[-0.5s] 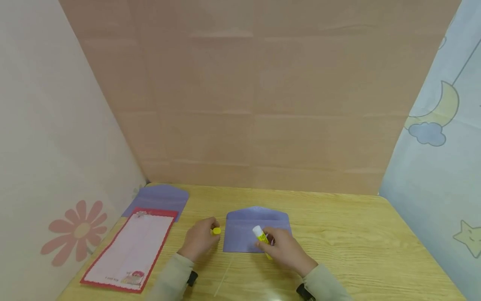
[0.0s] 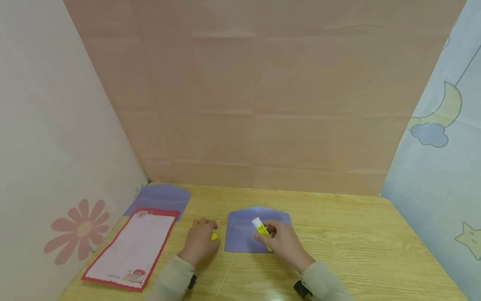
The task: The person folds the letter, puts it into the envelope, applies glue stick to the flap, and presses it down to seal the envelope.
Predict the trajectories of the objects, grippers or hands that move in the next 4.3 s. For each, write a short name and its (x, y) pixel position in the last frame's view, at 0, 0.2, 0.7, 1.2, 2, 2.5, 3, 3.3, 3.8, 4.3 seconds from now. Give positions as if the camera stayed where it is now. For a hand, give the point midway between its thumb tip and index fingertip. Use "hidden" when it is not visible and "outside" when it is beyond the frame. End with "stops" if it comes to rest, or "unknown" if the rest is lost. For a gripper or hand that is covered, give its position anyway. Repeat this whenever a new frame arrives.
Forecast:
yellow glue stick: (264, 232) (262, 224) (250, 216) (232, 212) (244, 218) (264, 220) (283, 219) (291, 217) (289, 214) (291, 213)
left hand: (222, 240) (235, 249) (240, 265) (244, 267) (244, 266) (243, 265) (243, 265) (244, 265) (245, 262) (234, 242)
right hand: (261, 237) (261, 230) (249, 220) (232, 218) (243, 221) (264, 225) (284, 223) (293, 221) (292, 218) (298, 221)

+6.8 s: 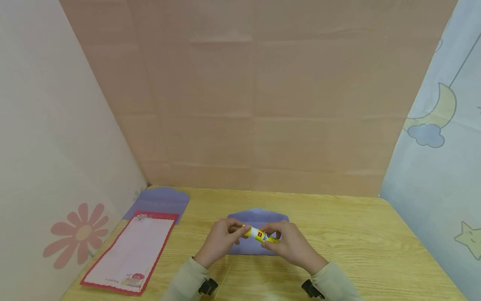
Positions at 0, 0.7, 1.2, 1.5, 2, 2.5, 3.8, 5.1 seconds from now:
yellow glue stick: (262, 237) (260, 237) (264, 238) (276, 233) (303, 225) (311, 221) stops
yellow glue stick cap: (246, 229) (249, 230) (252, 230) (271, 223) (304, 214) (313, 213) stops
purple envelope: (259, 232) (259, 232) (259, 232) (259, 232) (261, 233) (263, 234) (261, 242) (261, 240)
left hand: (253, 232) (256, 232) (260, 234) (252, 231) (243, 236) (244, 237) (259, 252) (269, 253)
right hand: (263, 243) (259, 243) (262, 242) (276, 236) (308, 226) (317, 224) (276, 247) (274, 248)

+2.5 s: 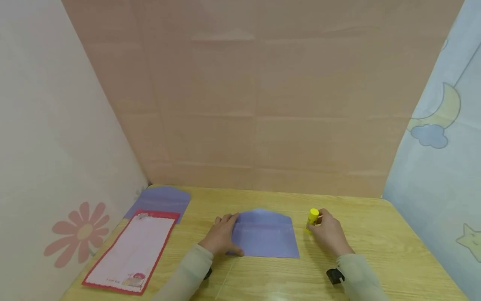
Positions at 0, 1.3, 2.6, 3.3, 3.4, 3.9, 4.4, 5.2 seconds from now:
left hand: (245, 237) (260, 253) (270, 254) (268, 253) (268, 252) (248, 245) (256, 253) (256, 249)
right hand: (318, 225) (277, 248) (275, 249) (268, 249) (269, 248) (278, 247) (277, 236) (284, 238)

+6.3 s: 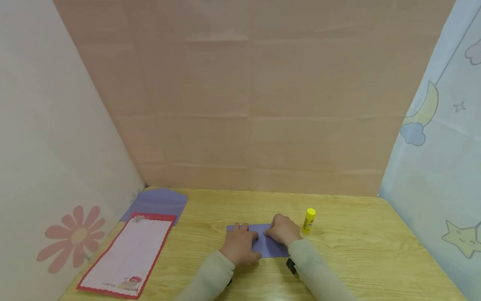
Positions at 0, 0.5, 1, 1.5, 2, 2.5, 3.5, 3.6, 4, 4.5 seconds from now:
purple envelope: (261, 241) (260, 241) (262, 241) (261, 241) (260, 241) (257, 241) (264, 241) (263, 241) (260, 238) (261, 223)
left hand: (261, 251) (244, 247) (252, 248) (262, 251) (240, 247) (247, 244) (251, 246) (246, 246) (244, 244) (247, 249)
right hand: (274, 236) (281, 235) (282, 236) (271, 237) (280, 235) (268, 237) (283, 235) (286, 235) (270, 250) (266, 242)

